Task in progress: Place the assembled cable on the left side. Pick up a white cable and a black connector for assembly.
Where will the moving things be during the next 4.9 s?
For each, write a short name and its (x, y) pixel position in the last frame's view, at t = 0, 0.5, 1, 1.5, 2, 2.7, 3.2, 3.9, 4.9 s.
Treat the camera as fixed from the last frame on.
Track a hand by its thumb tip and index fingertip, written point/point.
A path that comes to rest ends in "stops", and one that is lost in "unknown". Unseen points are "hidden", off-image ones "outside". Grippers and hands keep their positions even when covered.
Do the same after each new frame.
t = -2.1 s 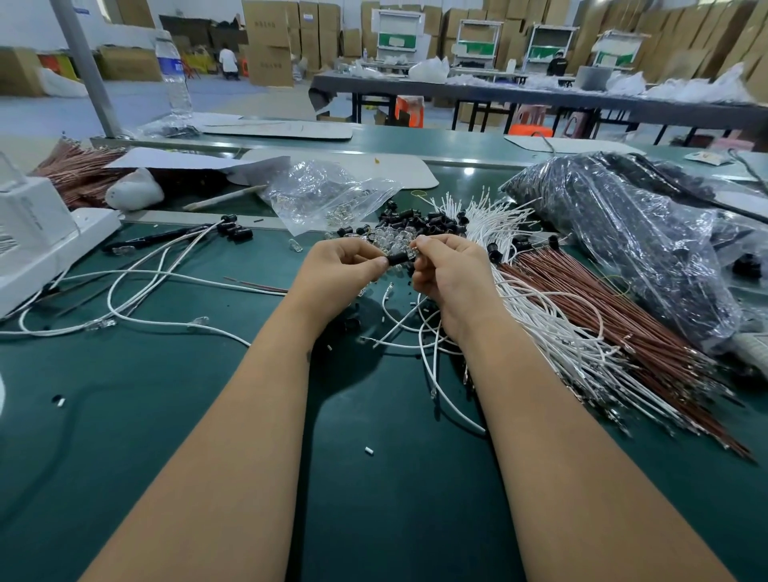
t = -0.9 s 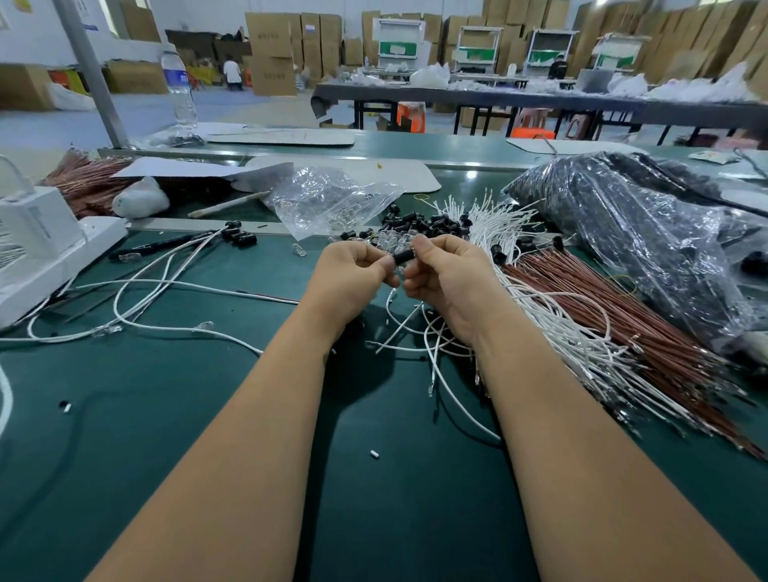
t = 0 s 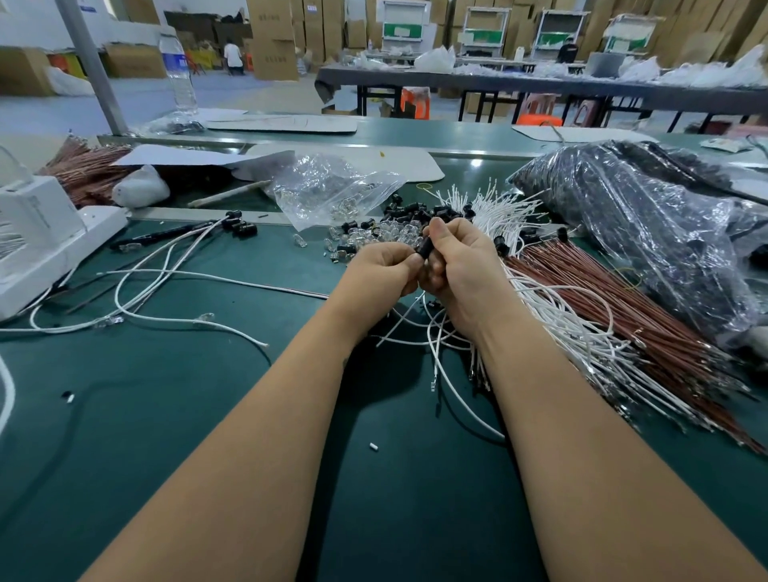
white and brown cable with black connector: (294, 292) (290, 291) (284, 297) (292, 299) (293, 297) (182, 173) (106, 287) stops
white cable: hidden hidden hidden hidden hidden hidden (469, 250) (467, 269) (424, 237)
left hand: (413, 262)/(421, 279) (409, 239)/(414, 259) (407, 244)/(415, 264) (413, 240)/(417, 264) (420, 233)/(428, 250) (178, 182)/(182, 164) (375, 227)/(391, 189) (446, 272)/(450, 276) (353, 275)/(377, 242)
right hand: (430, 223)/(433, 241) (450, 211)/(424, 211) (414, 220)/(427, 234) (419, 219)/(434, 231) (443, 212)/(447, 224) (438, 228)/(434, 206) (499, 254)/(480, 240) (495, 260)/(487, 247) (431, 243)/(420, 242)

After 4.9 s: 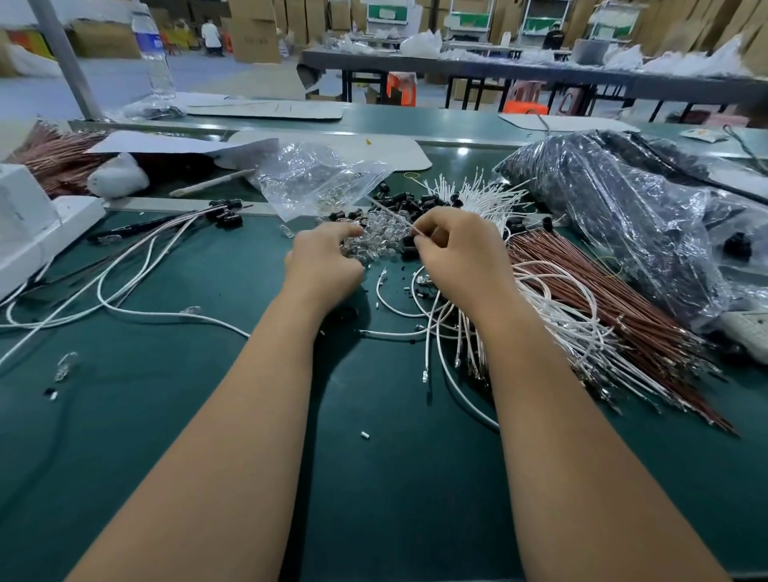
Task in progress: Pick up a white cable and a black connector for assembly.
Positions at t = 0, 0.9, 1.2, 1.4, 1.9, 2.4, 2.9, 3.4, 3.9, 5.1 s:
white cable: (412, 228) (437, 207) (434, 213) (423, 216) (460, 191) (436, 210) (413, 222) (405, 223) (407, 226) (407, 236)
black connector: hidden hidden hidden hidden hidden (394, 243) (354, 204) (365, 211) (379, 217) (390, 231)
left hand: (341, 267)/(364, 233) (406, 261)/(412, 243) (384, 231)/(378, 215) (372, 236)/(371, 215) (396, 245)/(415, 225) (396, 247)/(403, 237) (361, 216)/(365, 194) (368, 221)/(360, 203) (381, 226)/(375, 207) (393, 241)/(388, 225)
right hand: (418, 235)/(408, 234) (443, 214)/(430, 206) (445, 224)/(426, 209) (419, 217)/(409, 210) (462, 200)/(454, 200) (434, 215)/(422, 206) (409, 219)/(400, 215) (405, 223)/(393, 216) (405, 224)/(392, 221) (412, 231)/(404, 235)

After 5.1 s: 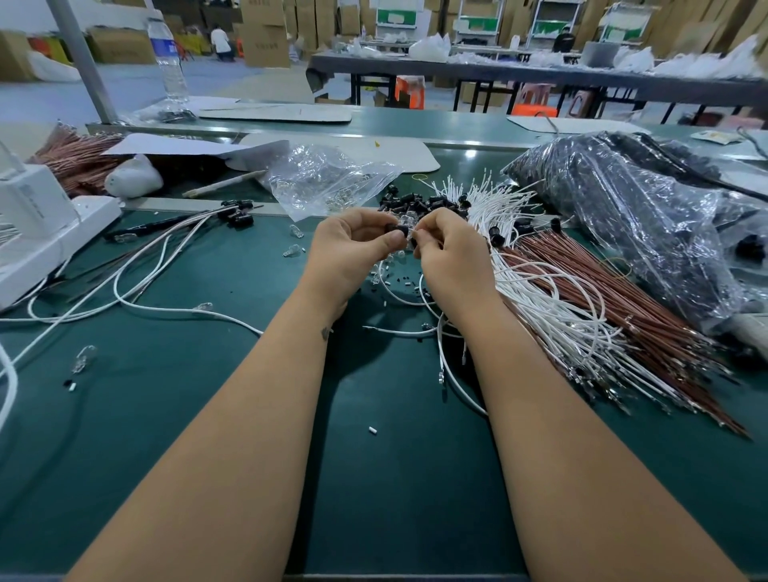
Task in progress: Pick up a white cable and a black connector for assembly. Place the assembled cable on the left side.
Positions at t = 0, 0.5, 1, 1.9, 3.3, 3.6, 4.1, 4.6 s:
white cable: (415, 235) (415, 234) (412, 240) (409, 236) (412, 229) (406, 228) (409, 230) (397, 236)
left hand: (401, 240)/(396, 224) (395, 234)/(397, 223) (394, 240)/(394, 225) (405, 245)/(403, 239) (407, 234)/(406, 229) (399, 225)/(395, 223) (395, 224)/(395, 227) (388, 223)/(390, 224)
right hand: (420, 230)/(412, 235) (420, 239)/(401, 232) (411, 241)/(404, 238) (416, 236)/(410, 236) (419, 227)/(417, 227) (415, 231)/(412, 233) (416, 230)/(415, 233) (394, 240)/(399, 243)

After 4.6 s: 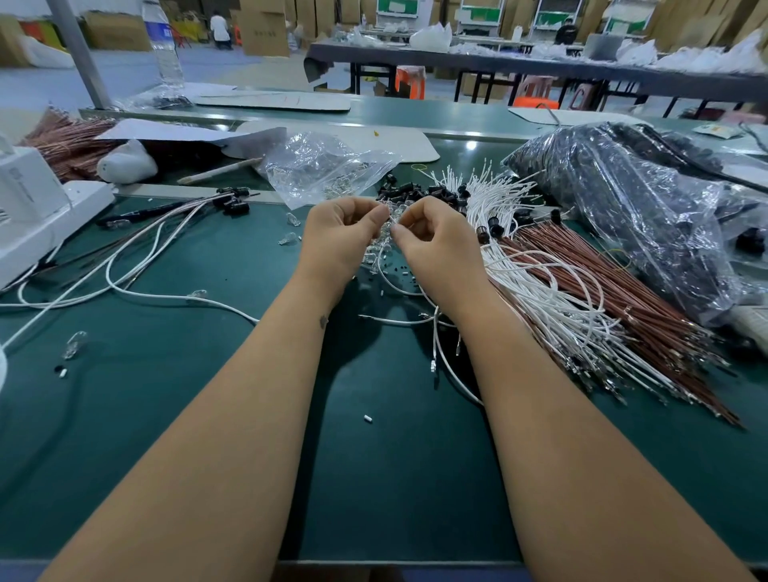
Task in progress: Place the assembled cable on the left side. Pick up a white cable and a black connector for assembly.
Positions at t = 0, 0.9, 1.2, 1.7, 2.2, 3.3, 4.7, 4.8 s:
white cable: (395, 223) (403, 222) (400, 221) (403, 219) (412, 220) (416, 229) (384, 222) (389, 222)
black connector: hidden (370, 215) (376, 205) (392, 212) (397, 216) (402, 223) (423, 215) (410, 213)
left hand: (386, 210)/(389, 211) (363, 208)/(363, 210) (386, 217)/(375, 196) (381, 217)/(391, 202) (387, 223)/(391, 210) (395, 230)/(381, 202) (323, 206)/(346, 160) (375, 220)/(402, 188)
right hand: (392, 227)/(397, 230) (409, 224)/(404, 226) (405, 226)/(403, 227) (407, 221)/(402, 222) (416, 221)/(416, 196) (422, 226)/(422, 194) (448, 223)/(431, 206) (436, 223)/(419, 207)

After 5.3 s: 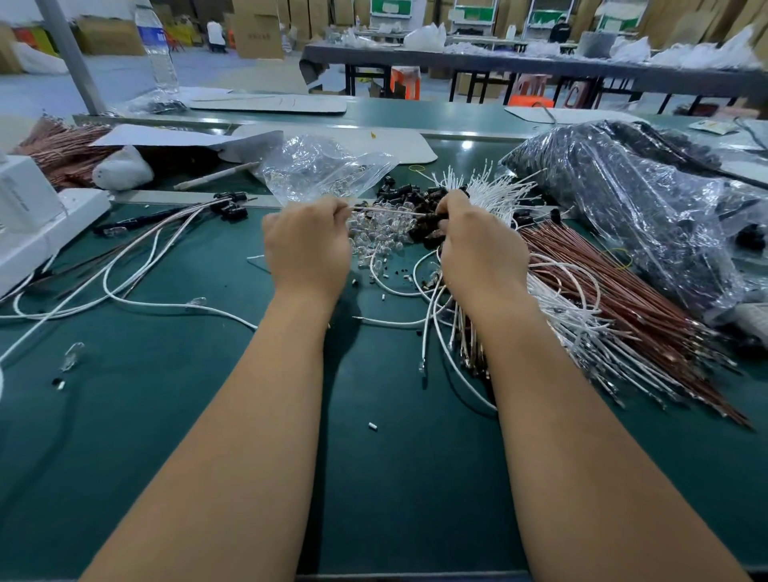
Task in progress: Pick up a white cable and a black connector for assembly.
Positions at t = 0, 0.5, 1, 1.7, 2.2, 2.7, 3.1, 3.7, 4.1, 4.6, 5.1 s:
white cable: (378, 210) (314, 269) (367, 231) (335, 224) (350, 226) (361, 228) (362, 225) (265, 328) stops
black connector: (433, 218) (418, 220) (388, 235) (355, 221) (373, 223) (392, 220) (392, 217) (412, 222) (414, 218) (403, 204) (409, 208)
left hand: (343, 200)/(346, 204) (393, 224)/(403, 223) (344, 229)/(357, 225) (335, 220)/(342, 211) (364, 220)/(369, 212) (378, 221)/(383, 219) (382, 217)/(384, 221) (397, 223)/(398, 225) (401, 225)/(400, 224) (396, 216)/(394, 220) (409, 219)/(410, 218)
right hand: (465, 229)/(444, 209) (442, 216)/(429, 209) (446, 253)/(441, 258) (448, 219)/(423, 206) (455, 225)/(424, 216) (425, 219)/(425, 213) (432, 205)/(430, 203) (429, 204)/(425, 211) (428, 200)/(424, 206) (427, 190)/(411, 205) (416, 206)/(414, 197)

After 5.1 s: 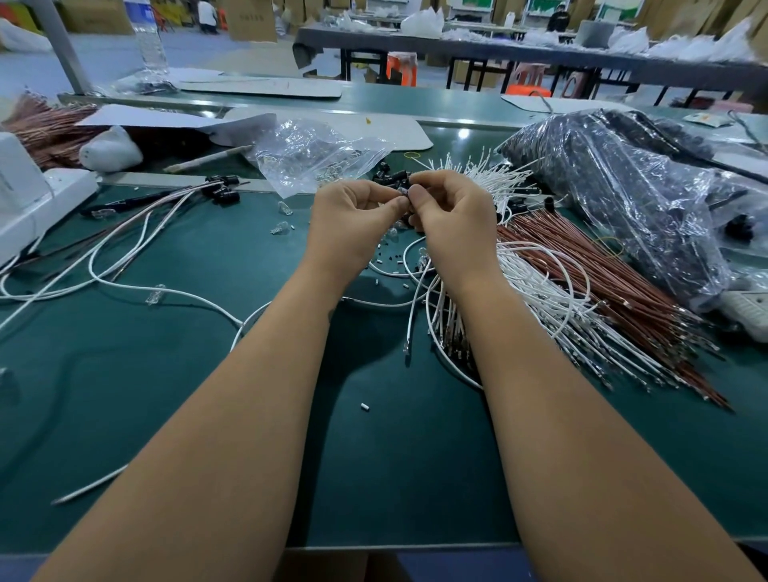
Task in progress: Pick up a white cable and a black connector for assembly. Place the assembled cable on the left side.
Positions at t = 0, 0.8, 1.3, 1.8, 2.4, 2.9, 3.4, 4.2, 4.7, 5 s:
white cable: (256, 312) (268, 307) (276, 296) (275, 296) (251, 296) (250, 298) (253, 292) (261, 270) (261, 234) (260, 241)
black connector: (404, 192) (422, 205) (422, 212) (421, 216) (381, 210) (387, 206) (402, 211) (398, 213) (398, 203) (399, 206)
brown cable: hidden hidden hidden (529, 208) (419, 211) (420, 203) (422, 208) (374, 212) (385, 204) (375, 203)
left hand: (405, 203)/(405, 202) (411, 206)/(413, 206) (410, 209)/(408, 216) (409, 212)/(411, 218) (365, 209)/(373, 211) (373, 201)/(377, 212) (388, 204)/(389, 212) (381, 215)/(387, 212) (372, 214)/(393, 177) (352, 205)/(371, 162)
right hand: (412, 191)/(409, 182) (440, 182)/(433, 196) unknown

